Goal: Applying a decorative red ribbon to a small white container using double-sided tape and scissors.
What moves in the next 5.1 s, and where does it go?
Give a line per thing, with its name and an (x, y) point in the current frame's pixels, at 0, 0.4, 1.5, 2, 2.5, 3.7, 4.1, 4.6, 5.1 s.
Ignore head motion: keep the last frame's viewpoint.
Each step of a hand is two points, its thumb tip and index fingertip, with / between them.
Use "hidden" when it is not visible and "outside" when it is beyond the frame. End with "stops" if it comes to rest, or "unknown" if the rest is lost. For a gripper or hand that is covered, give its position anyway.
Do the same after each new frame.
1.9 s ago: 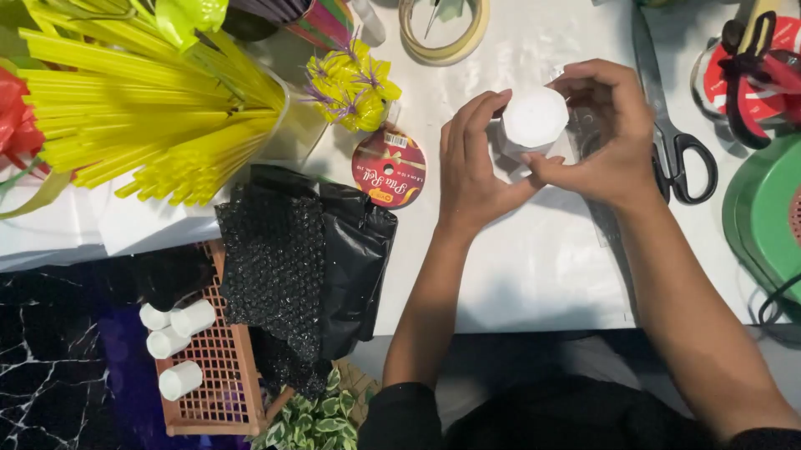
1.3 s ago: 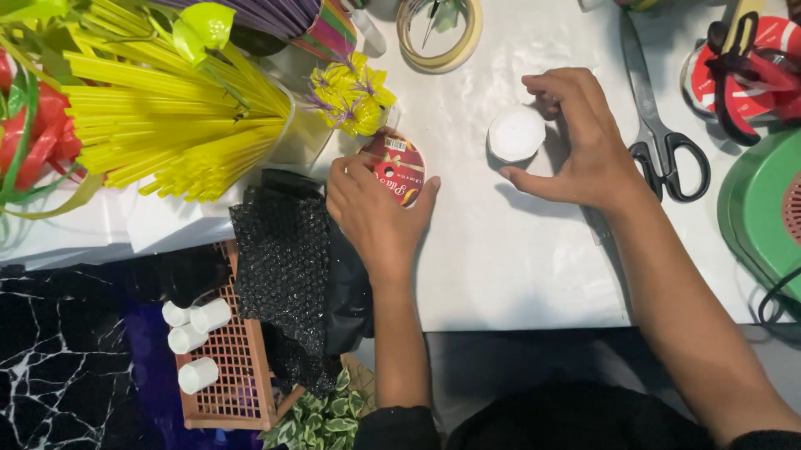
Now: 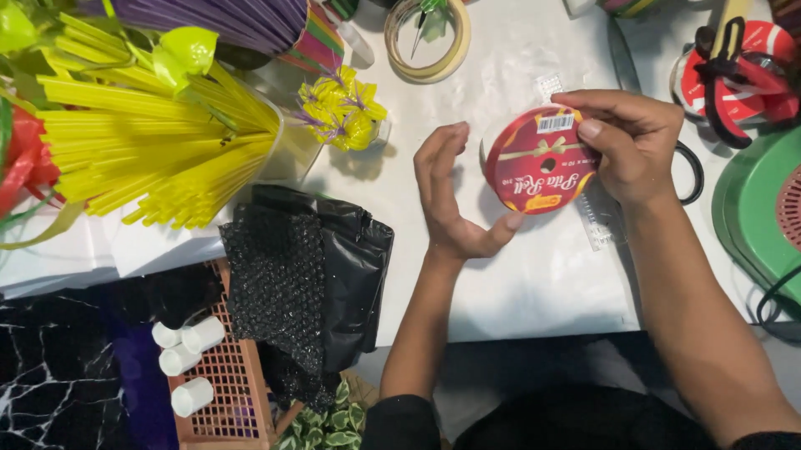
red ribbon roll: (542, 161) (584, 172) (558, 163) (561, 156) (584, 133) (665, 214) (656, 194) (649, 181) (644, 165)
left hand: (518, 213)/(459, 134) (575, 240)/(528, 158) (500, 182)/(494, 161) (466, 178)/(474, 165) (441, 198)/(446, 181) (468, 163)/(477, 155) (466, 155)/(472, 146) (470, 150)/(476, 137) (502, 181)/(484, 130)
right hand: (587, 121)/(568, 101) (601, 120)/(557, 118) (578, 115)/(545, 109) (582, 113)/(557, 100) (631, 81)/(603, 69) (681, 170)/(670, 149) (675, 140)/(662, 123) (666, 124)/(666, 106) (665, 110)/(654, 92)

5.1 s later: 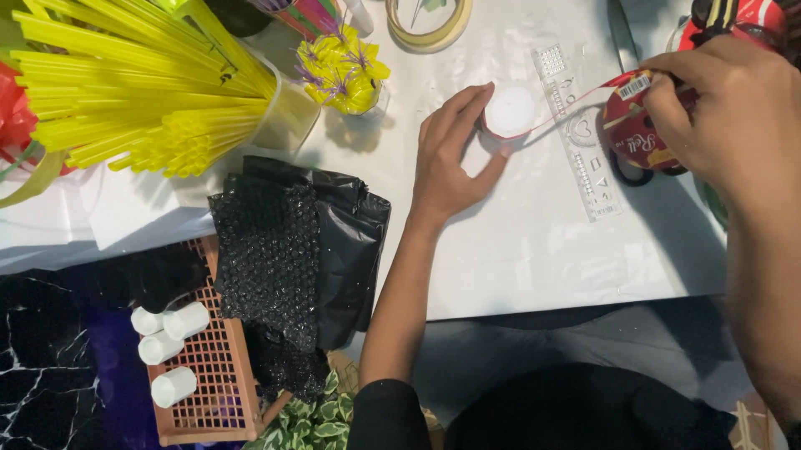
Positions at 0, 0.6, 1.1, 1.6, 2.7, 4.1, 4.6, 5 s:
small white octagonal container: (509, 111) (510, 109) (513, 106) (491, 116) (537, 147) (546, 150) (546, 147) (534, 137)
red ribbon roll: (647, 124) (648, 121) (646, 142) (587, 206) (585, 199) stops
left hand: (504, 146)/(489, 91) (513, 140)/(488, 86) (529, 131)/(493, 77) (507, 136)/(468, 82) (537, 185)/(516, 153) (547, 177)/(528, 155) (556, 177)/(524, 145) (521, 165)/(516, 148)
right hand: (665, 75)/(653, 59) (664, 73)/(655, 57) (657, 95)/(636, 91) (587, 180)/(572, 147) (569, 157)/(553, 97) (578, 156)/(561, 100) (577, 153)/(560, 96) (565, 152)/(557, 94)

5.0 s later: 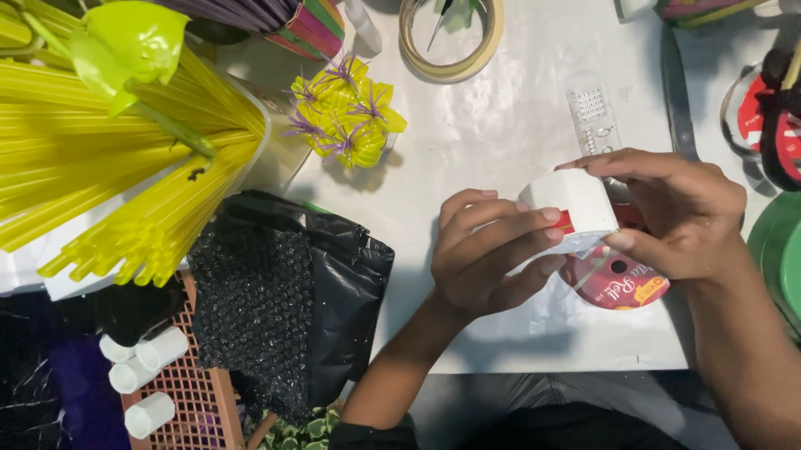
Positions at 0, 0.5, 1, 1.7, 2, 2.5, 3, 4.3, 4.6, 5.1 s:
small white octagonal container: (571, 211) (572, 214) (568, 216) (554, 220) (517, 207) (477, 179) (485, 181) (495, 186) (500, 188) (503, 190)
left hand: (558, 252)/(554, 234) (577, 265)/(557, 236) (581, 269)/(556, 236) (578, 250)/(532, 224) (535, 218)/(491, 212) (505, 186)/(447, 160) (509, 196)/(464, 158) (523, 203)/(479, 159) (524, 205)/(484, 159) (530, 209)/(485, 159)
right hand: (607, 234)/(601, 163) (612, 237)/(605, 158) (603, 235)/(599, 162) (617, 236)/(572, 149) (534, 253)/(520, 223) (535, 223)/(522, 205) (535, 212)/(536, 208) (544, 212)/(535, 198) (544, 204)/(541, 200) (544, 200)/(543, 195)

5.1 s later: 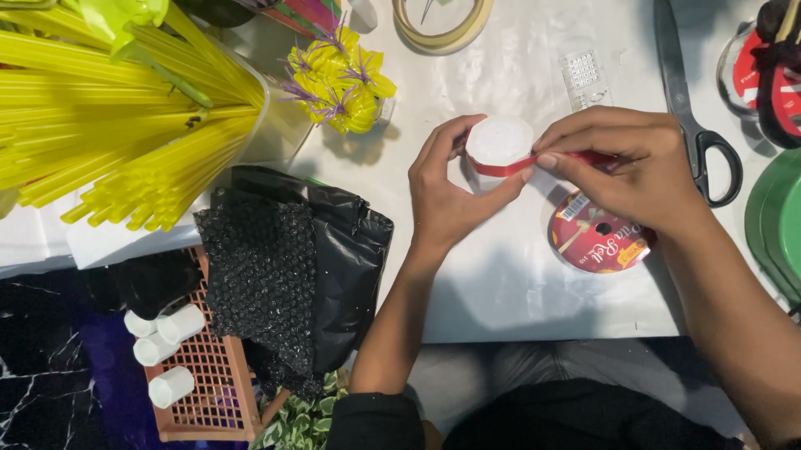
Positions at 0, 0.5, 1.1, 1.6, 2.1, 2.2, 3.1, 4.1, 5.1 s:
small white octagonal container: (499, 153) (501, 155) (515, 193) (520, 213) (516, 217) (515, 215) (530, 194) (519, 181) (516, 214)
left hand: (527, 170)/(481, 122) (527, 182)/(489, 125) (522, 234)/(523, 156) (529, 251)/(544, 183) (533, 244)/(543, 182) (532, 240)/(537, 180) (528, 242)/(509, 162) (534, 219)/(532, 148) (508, 255)/(546, 191)
right hand: (539, 159)/(538, 154) (537, 160)/(542, 157) (568, 207)/(566, 188) (565, 220)/(565, 207) (569, 209)/(568, 204) (563, 216)/(564, 197) (574, 199)/(580, 177) (567, 191)/(574, 171) (562, 233)/(576, 208)

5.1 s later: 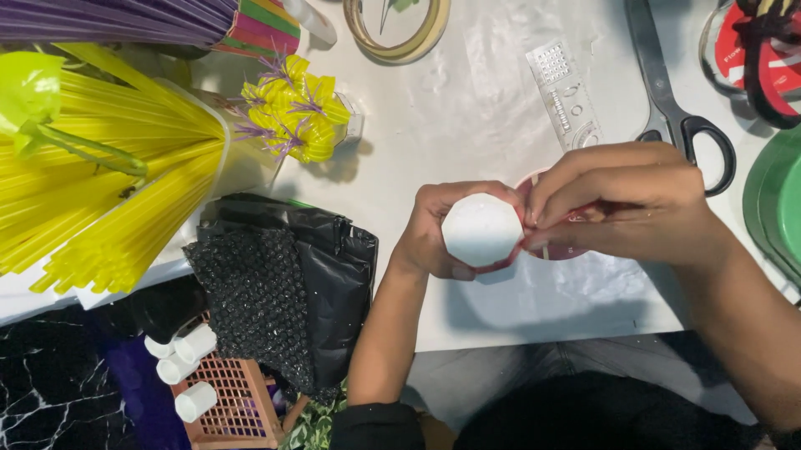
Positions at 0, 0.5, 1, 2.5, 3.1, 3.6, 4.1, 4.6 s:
small white octagonal container: (482, 231) (478, 256) (478, 264) (469, 251) (476, 245) stops
left hand: (475, 276)/(513, 203) (463, 304)/(509, 231) (464, 314)/(504, 240) (470, 298)/(486, 212) (476, 293)/(493, 209) (477, 291)/(494, 205) stops
right hand: (526, 251)/(537, 226) (529, 267)/(549, 248) (523, 269)/(554, 251) (511, 245)/(570, 235) (520, 247)/(552, 227) stops

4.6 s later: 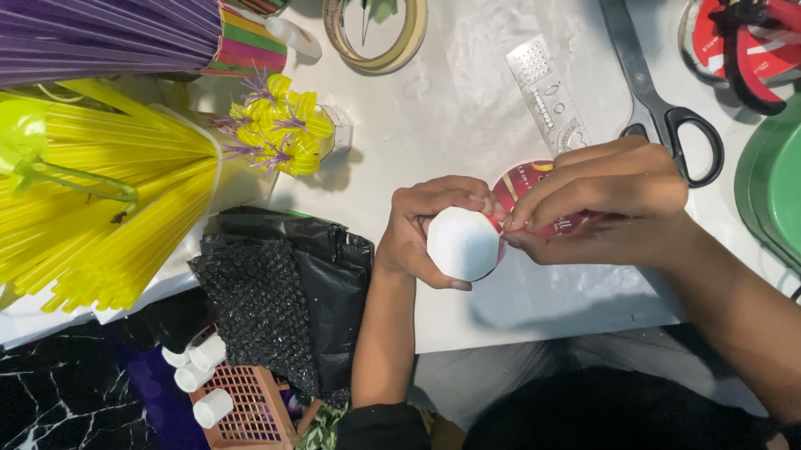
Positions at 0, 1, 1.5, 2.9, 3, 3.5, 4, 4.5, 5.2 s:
small white octagonal container: (464, 244) (450, 220) (421, 162) (420, 179) stops
black-handled scissors: (648, 106) (648, 106) (648, 106) (648, 106) (648, 106) (696, 101) (647, 382) (575, 367) (553, 323)
left hand: (469, 291)/(482, 208) (466, 264)/(454, 177) (456, 180)/(405, 128) (471, 277)/(473, 280) (465, 283)/(470, 284) (478, 284)/(481, 287) (485, 288)/(491, 284) (498, 295)/(498, 306) (507, 285)/(494, 300)
right hand: (499, 245)/(534, 230) (519, 219)/(531, 201) (514, 162)/(543, 145) (594, 220)/(596, 175) (684, 154)/(701, 141) (718, 136)/(729, 128) outside/(636, 412) (609, 443)/(556, 378) (572, 377)/(552, 364)

